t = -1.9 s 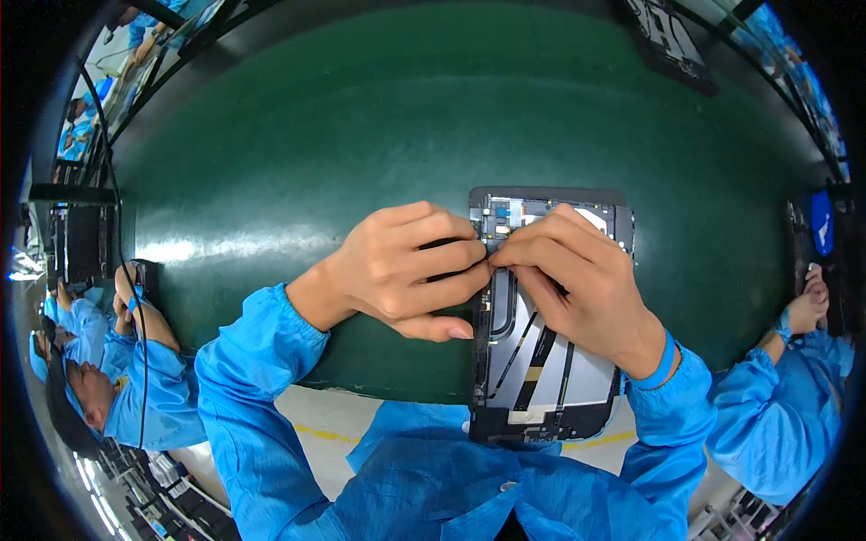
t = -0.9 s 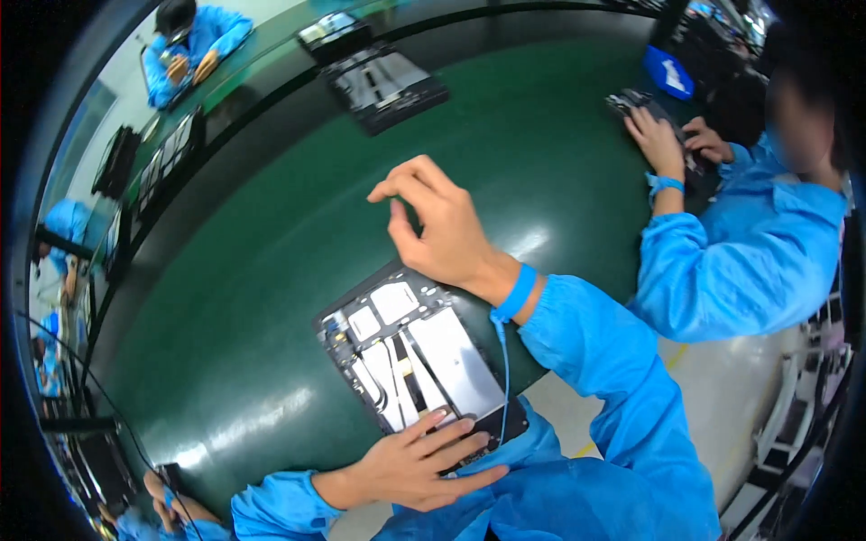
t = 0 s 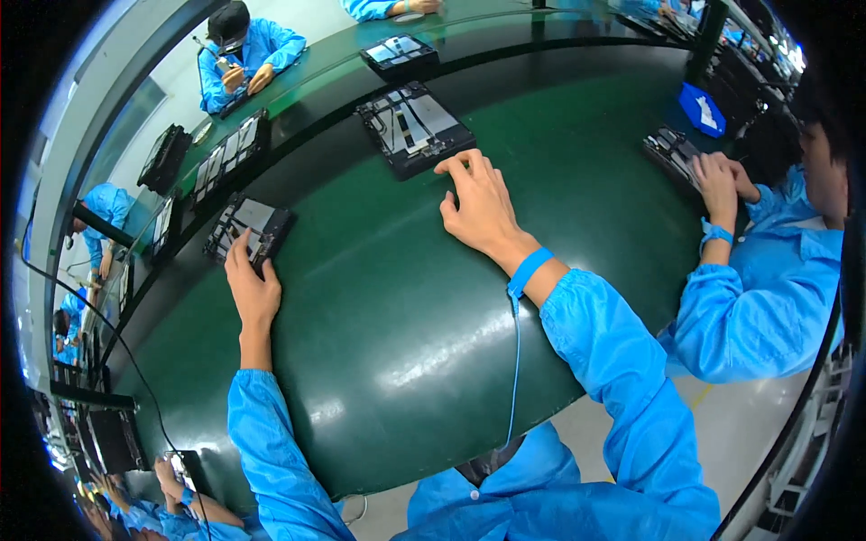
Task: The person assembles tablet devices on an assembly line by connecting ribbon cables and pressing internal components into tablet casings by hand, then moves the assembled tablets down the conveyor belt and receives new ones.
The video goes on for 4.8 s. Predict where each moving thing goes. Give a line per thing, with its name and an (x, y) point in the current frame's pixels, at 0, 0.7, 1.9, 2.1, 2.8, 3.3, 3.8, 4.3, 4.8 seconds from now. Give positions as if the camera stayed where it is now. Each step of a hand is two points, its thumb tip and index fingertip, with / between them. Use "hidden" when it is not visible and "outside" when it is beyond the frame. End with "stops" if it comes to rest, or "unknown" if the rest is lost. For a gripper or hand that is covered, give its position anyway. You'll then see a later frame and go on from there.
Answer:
open tablet assembly with ribbon cables: (248, 233) (248, 233) (191, 280) stops
open tablet assembly with ribbon cables: (414, 128) (418, 125) (411, 234) (424, 313) (430, 402) (430, 394) (420, 393) stops
left hand: (263, 267)/(249, 231) (278, 270)/(271, 234) (306, 289)/(306, 272) (343, 292)/(342, 276) (394, 354)/(393, 298) (394, 372)/(390, 302) stops
right hand: (453, 196)/(443, 171) (431, 131)/(442, 116) (430, 304)/(419, 277) (472, 374)/(453, 353) (455, 319)/(440, 307) (426, 322)/(431, 311) (424, 327)/(425, 317) (422, 315)/(423, 304) (424, 315)/(423, 306)

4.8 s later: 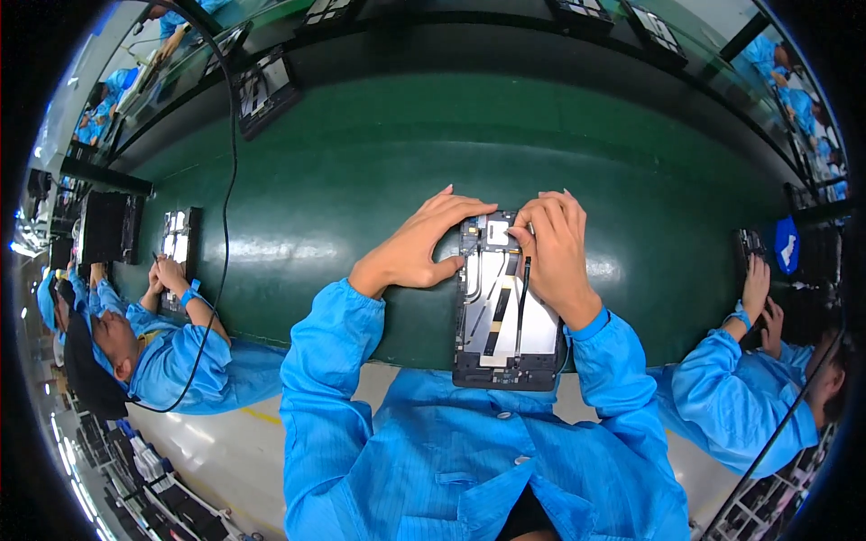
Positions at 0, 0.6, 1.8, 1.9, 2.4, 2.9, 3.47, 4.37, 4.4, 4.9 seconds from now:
left hand: (455, 262)/(494, 209) (455, 263)/(495, 210) (465, 249)/(486, 214) (462, 251)/(479, 225) (445, 270)/(463, 252) (455, 269)/(470, 253) (473, 268)/(489, 242) (467, 265)/(474, 251) stops
right hand: (514, 231)/(521, 223) (515, 229)/(522, 221) (522, 249)/(516, 246) (522, 251)/(516, 247) (532, 239)/(526, 235) (528, 248)/(521, 239) (532, 259)/(535, 260) (536, 278)/(537, 279) (536, 279)/(537, 279) (548, 273)/(535, 277)

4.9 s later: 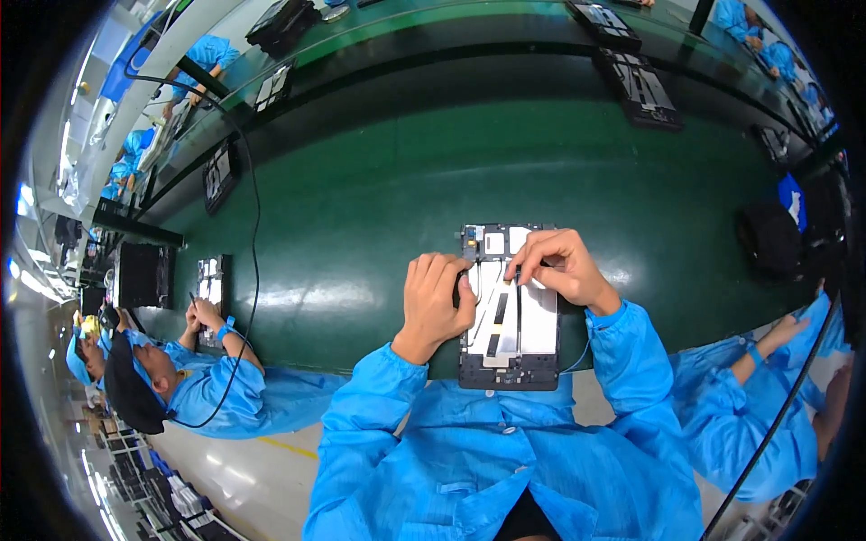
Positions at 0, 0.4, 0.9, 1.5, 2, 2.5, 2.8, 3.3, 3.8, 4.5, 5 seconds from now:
left hand: (464, 281)/(467, 265) (458, 282)/(464, 267) (469, 278)/(469, 263) (464, 286)/(465, 266) (466, 285)/(472, 266) (453, 283)/(467, 264) (436, 274)/(449, 267) (467, 285)/(490, 273) (486, 308)/(513, 303) (477, 288)/(482, 288) (485, 288)/(493, 276)
right hand: (537, 276)/(525, 281) (531, 264)/(518, 266) (528, 263)/(512, 261) (515, 257)/(506, 256) (527, 253)/(516, 251) (532, 258)/(519, 255) (534, 261)/(521, 257) (540, 255)/(525, 250) (563, 258)/(567, 252) stops

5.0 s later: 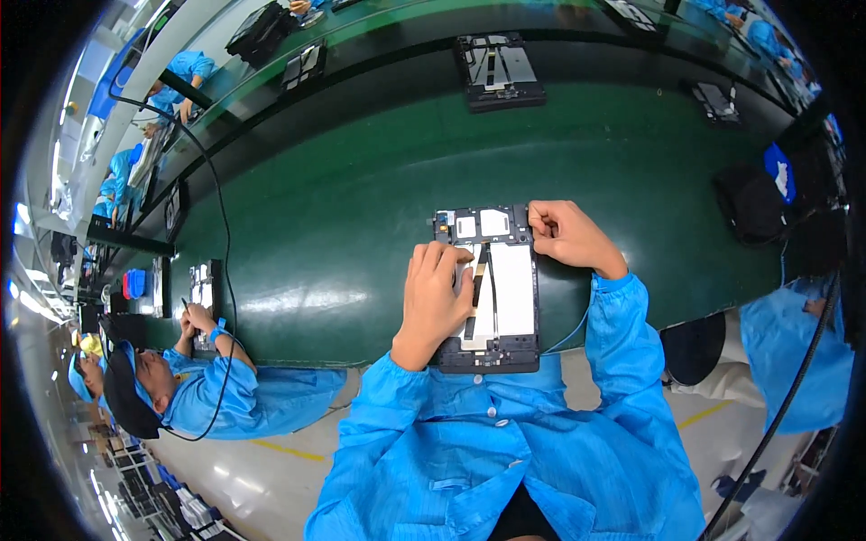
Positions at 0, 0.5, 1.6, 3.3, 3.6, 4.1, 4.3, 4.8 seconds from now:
left hand: (462, 274)/(468, 261) (460, 276)/(471, 256) (458, 287)/(459, 267) (501, 270)/(510, 248) (505, 272)/(514, 250) (499, 268)/(510, 247) stops
right hand: (538, 244)/(548, 233) (537, 244)/(547, 233) (535, 245)/(547, 235) (535, 244)/(548, 234) (529, 224)/(535, 216) (510, 218)/(502, 203) (507, 219)/(500, 203) (518, 226)/(500, 199)

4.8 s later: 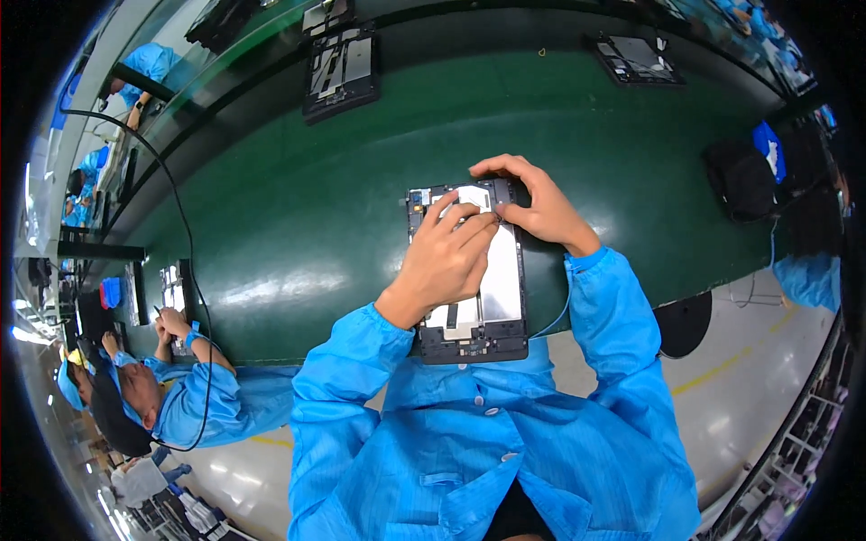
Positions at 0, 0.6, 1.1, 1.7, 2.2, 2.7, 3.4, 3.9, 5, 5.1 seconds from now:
left hand: (479, 248)/(495, 227) (483, 249)/(497, 228) (475, 244)/(488, 228) (409, 326)/(424, 308) (413, 316)/(425, 301) (422, 311)/(429, 301) (421, 312)/(426, 298) (415, 291)/(428, 278) (404, 287)/(420, 269) (405, 287)/(420, 268)
right hand: (499, 203)/(480, 174) (512, 229)/(470, 170) (506, 223)/(470, 174) (456, 285)/(438, 273) (441, 261)/(430, 255) (467, 270)/(442, 261) (452, 245)/(440, 239) stops

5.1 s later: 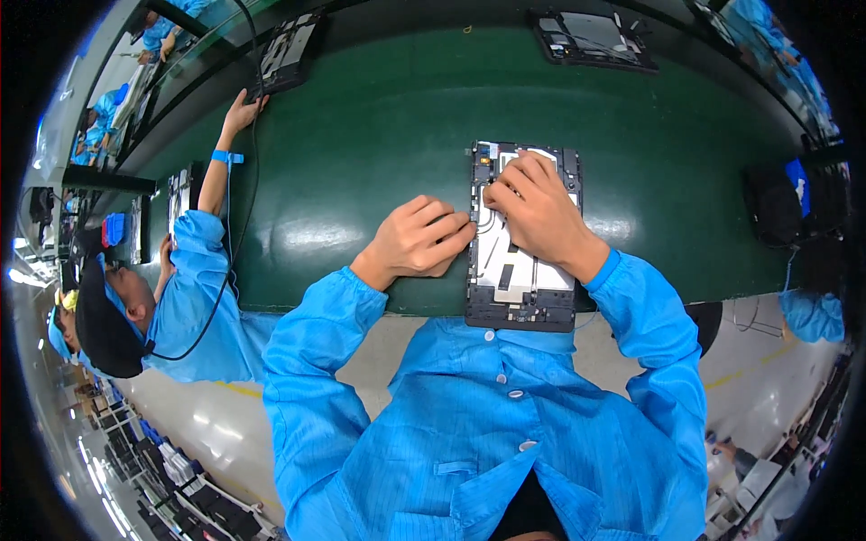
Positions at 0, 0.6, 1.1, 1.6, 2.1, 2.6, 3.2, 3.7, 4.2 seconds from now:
open tablet assembly with ribbon cables: (524, 235) (524, 236) (527, 238) (529, 237) (530, 237) (533, 237) (533, 235) (423, 230) (332, 114)
left hand: (450, 243)/(472, 225) (455, 243)/(475, 229) (445, 239)/(473, 227) (452, 209)/(472, 198) (457, 212)/(474, 187) (451, 208)/(473, 183) (512, 315)/(491, 240) (453, 291)/(418, 241) (340, 163)/(322, 133)
right hand: (504, 206)/(494, 197) (501, 204)/(495, 197) (486, 180)/(487, 169) (483, 170)/(481, 153) (488, 174)/(481, 150) (478, 179)/(471, 145) (529, 128)/(532, 139) (396, 146)/(389, 126) (446, 71)/(459, 39)

